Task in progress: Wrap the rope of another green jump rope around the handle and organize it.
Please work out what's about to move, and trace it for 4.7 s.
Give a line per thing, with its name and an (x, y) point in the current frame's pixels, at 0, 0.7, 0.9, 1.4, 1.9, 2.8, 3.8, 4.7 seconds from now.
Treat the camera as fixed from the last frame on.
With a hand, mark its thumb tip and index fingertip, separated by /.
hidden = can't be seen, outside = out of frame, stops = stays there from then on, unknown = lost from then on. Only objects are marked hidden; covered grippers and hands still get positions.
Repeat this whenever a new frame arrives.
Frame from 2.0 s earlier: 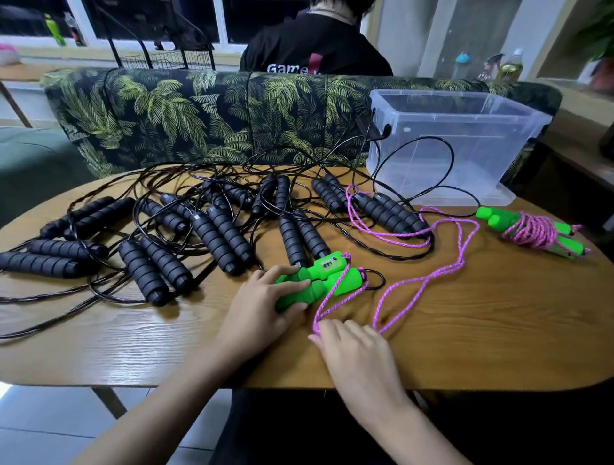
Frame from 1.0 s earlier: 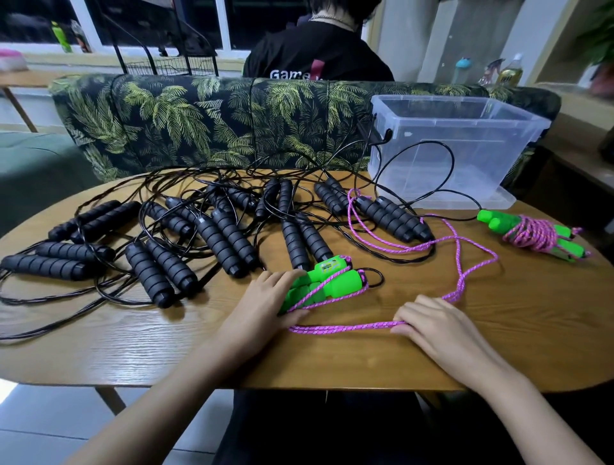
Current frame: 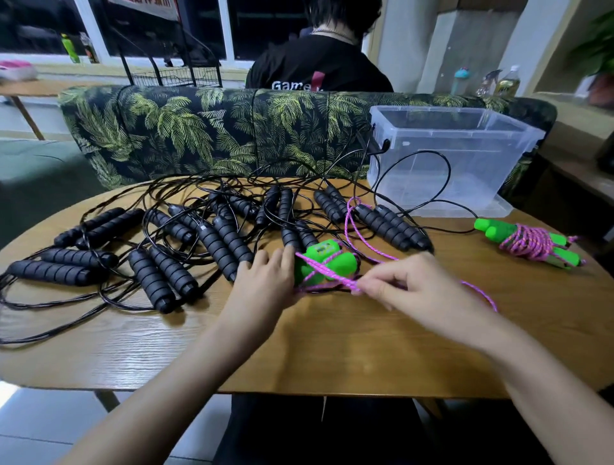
green jump rope with pink cord: (317, 269) (334, 253) (338, 261) (322, 261) (324, 282) (328, 256) (314, 266) (332, 261)
left hand: (304, 306)/(282, 259) (339, 288)/(318, 239) (348, 296)/(322, 251) (322, 286)/(308, 233) (319, 297)/(303, 269) (338, 281)/(304, 240) (313, 287)/(290, 254) (341, 283)/(323, 277)
right hand: (355, 283)/(355, 298) (334, 294)/(323, 305) (335, 302)/(323, 312) (381, 285)/(392, 299) (347, 241)/(364, 272) (330, 305)/(321, 316) (324, 255)/(334, 280) (332, 276)/(359, 199)

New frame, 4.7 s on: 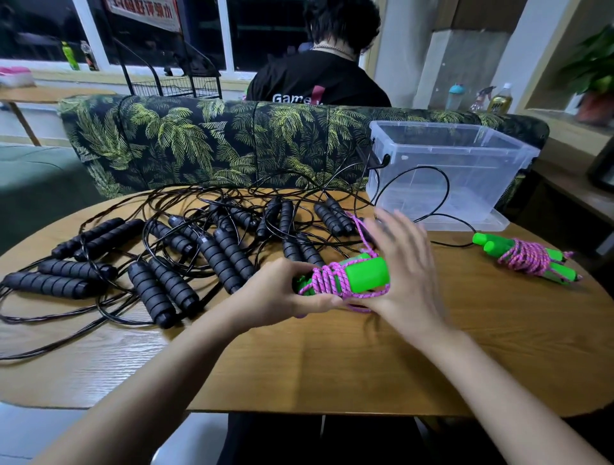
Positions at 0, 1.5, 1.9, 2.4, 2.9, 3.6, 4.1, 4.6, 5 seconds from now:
green jump rope with pink cord: (336, 278) (359, 288) (373, 298) (372, 305) (371, 306) (371, 308) (365, 312) stops
left hand: (345, 300)/(326, 293) (344, 288)/(342, 277) (360, 296)/(366, 283) (353, 288)/(358, 282) (348, 288)/(350, 284) (359, 296)/(355, 289) (359, 297)/(348, 268) (355, 294)/(337, 267) (359, 299)/(340, 268)
right hand: (336, 293)/(364, 217) (368, 291)/(394, 250) (352, 318)/(386, 263) (360, 319)/(378, 271) (387, 304)/(393, 273) (346, 327)/(382, 274) (352, 332)/(375, 286) (365, 320)/(384, 277) (360, 322)/(389, 276)

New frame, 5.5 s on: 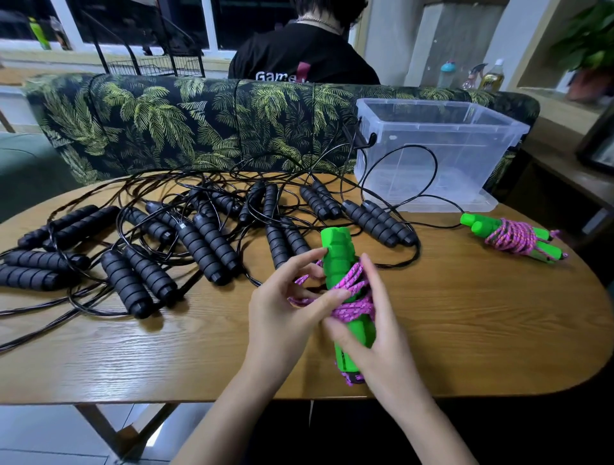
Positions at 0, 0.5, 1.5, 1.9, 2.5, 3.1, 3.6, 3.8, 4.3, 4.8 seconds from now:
green jump rope with pink cord: (347, 301) (351, 299) (345, 300) (342, 302) (355, 305) (340, 303) (340, 308) (340, 309) (333, 306) (316, 310)
left hand: (352, 293)/(329, 253) (350, 287)/(326, 242) (338, 275)/(315, 253) (337, 273)/(318, 253) (339, 280)/(333, 259) (345, 278)/(325, 257) (331, 278)/(323, 267) (334, 280)/(324, 267) (346, 278)/(342, 264) (351, 331)/(329, 285)
right hand: (322, 321)/(362, 254) (330, 325)/(360, 259) (337, 305)/(357, 257) (351, 298)/(359, 261) (334, 316)/(360, 262) (333, 310)/(351, 256) (308, 328)/(362, 245) (304, 325)/(355, 245) (318, 325)/(351, 258) (341, 323)/(332, 302)

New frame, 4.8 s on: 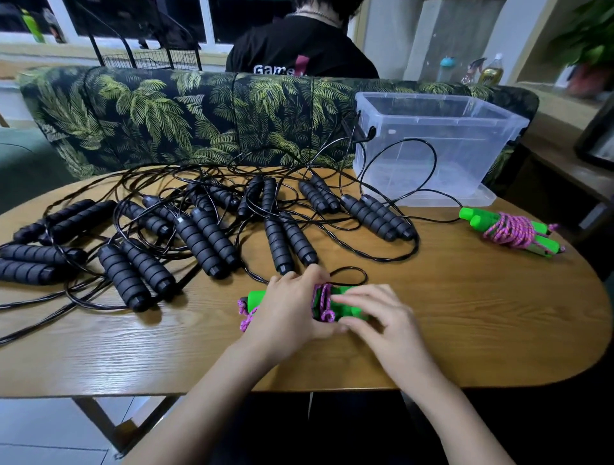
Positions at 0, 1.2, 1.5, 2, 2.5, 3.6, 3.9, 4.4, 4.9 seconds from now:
green jump rope with pink cord: (315, 303) (304, 303) (305, 304) (304, 302) (306, 304) (302, 279) (344, 239) (457, 244) (474, 243)
left hand: (350, 324)/(328, 278) (325, 310)/(329, 297) (316, 309)/(331, 288) (323, 302)/(331, 290) (325, 306)/(326, 301) (296, 309)/(296, 253) (332, 245)/(340, 228) (387, 226)/(397, 236) (471, 243)/(451, 217)
right hand: (340, 315)/(332, 295) (326, 298)/(327, 290) (336, 299)/(334, 285) (328, 303)/(338, 283) (327, 316)/(313, 282) (343, 299)/(350, 251) (345, 254)/(375, 212) (440, 257)/(484, 213) (514, 221)/(514, 197)

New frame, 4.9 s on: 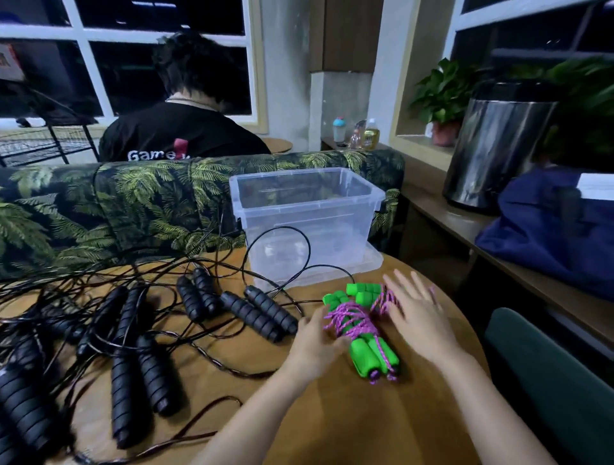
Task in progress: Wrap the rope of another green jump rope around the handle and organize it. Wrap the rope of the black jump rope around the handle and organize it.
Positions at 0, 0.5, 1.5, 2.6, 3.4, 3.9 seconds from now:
green jump rope with pink cord: (356, 331) (360, 309) (353, 302) stops
black jump rope: (259, 313) (259, 313) (260, 313) outside outside outside
left hand: (350, 336)/(331, 304) (373, 325)/(339, 287) (243, 334)/(263, 307) outside/(102, 456) outside outside
right hand: (388, 299)/(385, 272) (381, 312)/(398, 286) (273, 315)/(272, 299) outside outside outside

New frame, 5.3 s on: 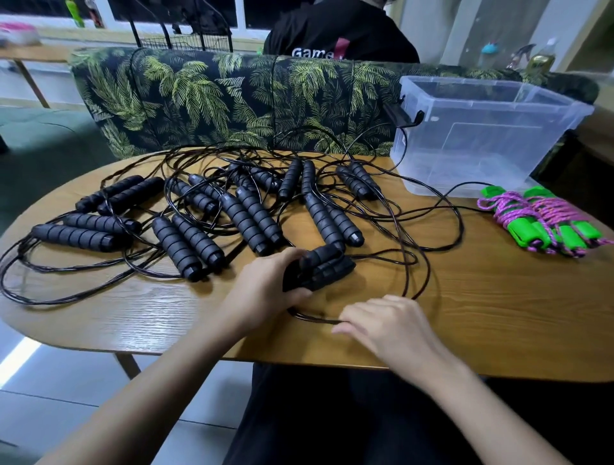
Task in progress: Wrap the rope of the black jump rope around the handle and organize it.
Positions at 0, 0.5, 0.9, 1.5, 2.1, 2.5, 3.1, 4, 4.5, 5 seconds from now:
black jump rope: (315, 269) (318, 264) (340, 268) (336, 212) (346, 235) (344, 265) (331, 240) (300, 212) (343, 260) (330, 219)
left hand: (308, 291)/(307, 251) (309, 287)/(301, 244) (315, 316)/(312, 230) (329, 246)/(311, 186) (368, 253)/(338, 203) (360, 291)/(339, 206) (351, 276)/(298, 225) (319, 224)/(289, 192) (356, 284)/(330, 195) (350, 242)/(300, 187)
right hand: (331, 321)/(349, 326) (392, 278)/(400, 292) (353, 195)/(361, 218) (351, 254)/(343, 247) (351, 278)/(347, 286) (398, 247)/(410, 266) (356, 256)/(338, 258) (365, 266)/(375, 287) (352, 188)/(367, 214) (340, 233)/(331, 249)

